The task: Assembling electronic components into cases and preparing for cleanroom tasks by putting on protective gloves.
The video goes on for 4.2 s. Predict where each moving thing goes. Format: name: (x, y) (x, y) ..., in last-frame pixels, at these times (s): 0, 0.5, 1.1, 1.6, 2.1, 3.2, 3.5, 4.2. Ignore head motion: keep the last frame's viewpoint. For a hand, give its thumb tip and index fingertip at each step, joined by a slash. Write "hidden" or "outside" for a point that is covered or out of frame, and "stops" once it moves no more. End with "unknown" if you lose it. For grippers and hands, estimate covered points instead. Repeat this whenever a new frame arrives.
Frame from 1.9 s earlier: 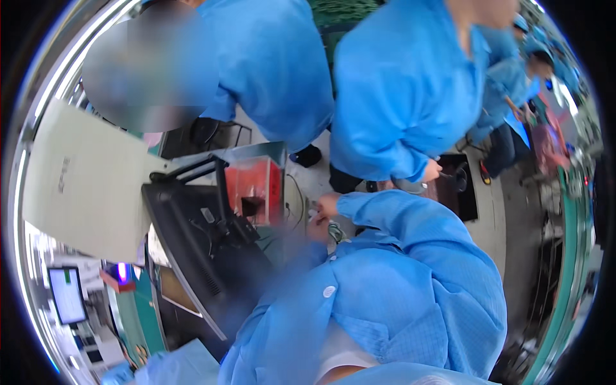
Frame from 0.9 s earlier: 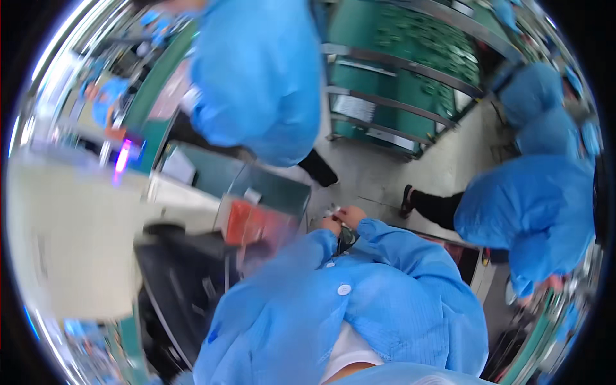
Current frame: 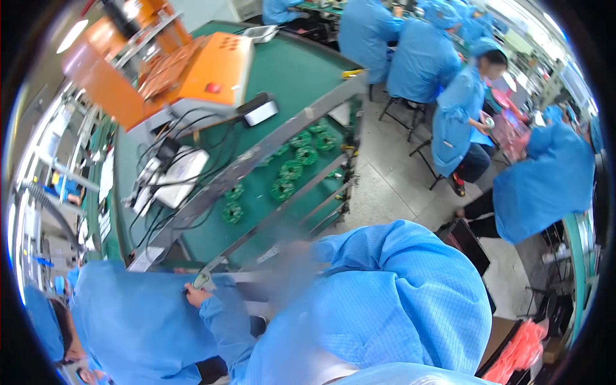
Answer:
white work glove with green cuff: (202, 281) (206, 253) (205, 242) (173, 278) (173, 274) (119, 272) (119, 264) (119, 264)
white work glove with green cuff: (205, 281) (206, 252) (204, 241) (174, 278) (171, 272) (117, 268) (116, 258) (116, 258)
round black stool: hidden (167, 213) (167, 213) (167, 213) (167, 213) (161, 247) hidden hidden
left hand: (190, 281)/(194, 281) (198, 252)/(202, 250) (203, 243)/(203, 238) (167, 277)/(172, 279) (168, 270)/(171, 270) (114, 263)/(114, 262) (127, 235)/(129, 233) (155, 236)/(155, 237)
right hand: (284, 258)/(280, 253) (263, 233)/(259, 233) (263, 231)/(262, 234) (169, 279)/(170, 275) (162, 273)/(161, 269) (144, 256)/(147, 253) (135, 244)/(138, 247) (166, 246)/(169, 248)

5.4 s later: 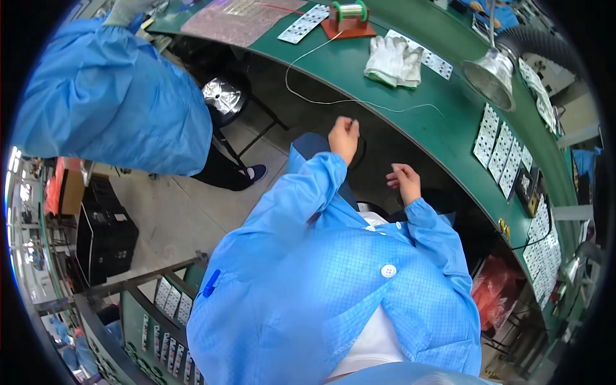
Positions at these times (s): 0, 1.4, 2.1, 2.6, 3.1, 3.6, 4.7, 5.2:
white work glove with green cuff: (386, 61) (386, 61) (419, 111) (422, 112) (422, 111) (430, 118) (423, 74) (419, 73)
left hand: (355, 122)/(351, 124) (329, 92)/(326, 88) (410, 146)/(408, 143) (390, 149)/(391, 150) (400, 129)/(394, 111) (393, 124)/(395, 121) (446, 84)/(444, 73) (434, 43)/(434, 51)
right hand: (395, 166)/(391, 166) (403, 87)/(401, 80) (423, 147)/(420, 157) (403, 135)/(407, 130) (409, 132)/(407, 130) (418, 133)/(421, 133) (444, 112)/(441, 114) (411, 124)/(420, 120)

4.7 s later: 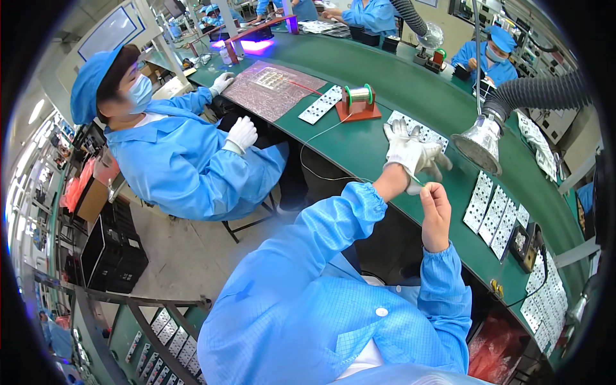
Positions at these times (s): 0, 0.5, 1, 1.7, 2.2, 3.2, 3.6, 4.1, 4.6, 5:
white work glove with green cuff: (409, 154) (403, 156) (421, 155) (406, 162) (390, 156) (389, 168) hidden hidden hidden hidden
white work glove with green cuff: (398, 135) (398, 135) (398, 135) (398, 135) (398, 135) (398, 135) (399, 139) (432, 173) (430, 188) (428, 187)
left hand: (433, 159)/(433, 148) (417, 124)/(420, 129) (446, 170)/(447, 148) (442, 168)/(442, 144) (420, 133)/(419, 124) (386, 129)/(413, 135) (393, 154)/(390, 146) (425, 170)/(429, 163) (426, 193)/(429, 194) (416, 182)/(420, 184)
right hand: (424, 190)/(422, 192) (394, 203)/(402, 200) (386, 185)/(385, 177) (366, 176)/(372, 161) (365, 211)/(370, 210) (356, 224)/(360, 230) (401, 224)/(403, 232) (437, 190)/(444, 182) (430, 203)/(435, 199) (435, 203)/(436, 201)

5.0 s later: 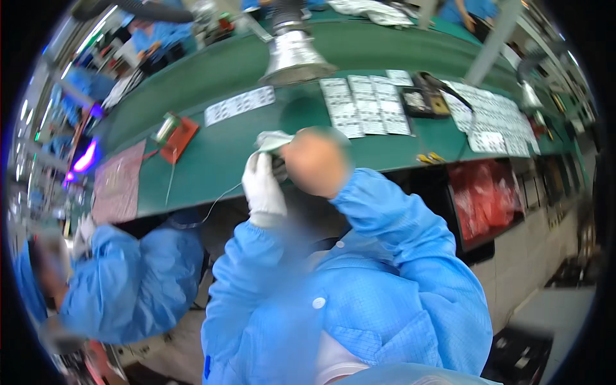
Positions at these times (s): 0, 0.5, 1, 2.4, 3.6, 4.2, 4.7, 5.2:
white work glove with green cuff: (274, 146) (269, 139) (271, 126) (285, 115) hidden hidden hidden hidden
left hand: (263, 152)/(271, 147) (252, 146)/(262, 135) (300, 155)/(290, 149) (307, 144)/(312, 131) (285, 150)/(275, 137) (276, 145)/(272, 144) (277, 147)/(273, 145) (276, 155)/(271, 147)
right hand: (291, 154)/(289, 152) (304, 140)/(296, 135) (282, 113)/(263, 111) (296, 68)/(244, 56) (328, 144)/(332, 116) (329, 144)/(335, 117) (335, 143)/(341, 121) (245, 204)/(237, 184)

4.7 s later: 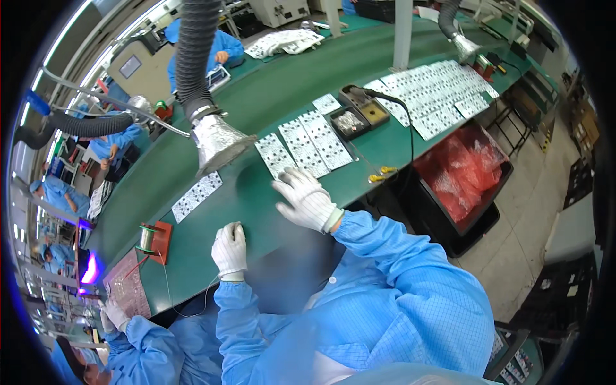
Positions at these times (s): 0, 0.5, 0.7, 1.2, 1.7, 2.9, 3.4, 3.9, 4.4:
white circuit board strip: (196, 195) (196, 195) (196, 195) (196, 195) (196, 195) (196, 195) (196, 195) (198, 194) (220, 228)
left hand: (238, 226)/(235, 225) (243, 230)/(236, 225) (227, 231)/(226, 228) (199, 240)/(200, 248) (194, 234)/(195, 244) (187, 267)/(184, 264) (194, 223)/(194, 232) (183, 204)/(176, 207) (210, 252)/(192, 246)
right hand: (283, 204)/(278, 183) (225, 291)/(214, 276) (252, 272)/(250, 269) (318, 281)/(318, 279) (328, 280)/(332, 278) (316, 283)/(317, 278) (312, 277)/(312, 274) (306, 255)/(301, 246) (282, 230)/(275, 212)

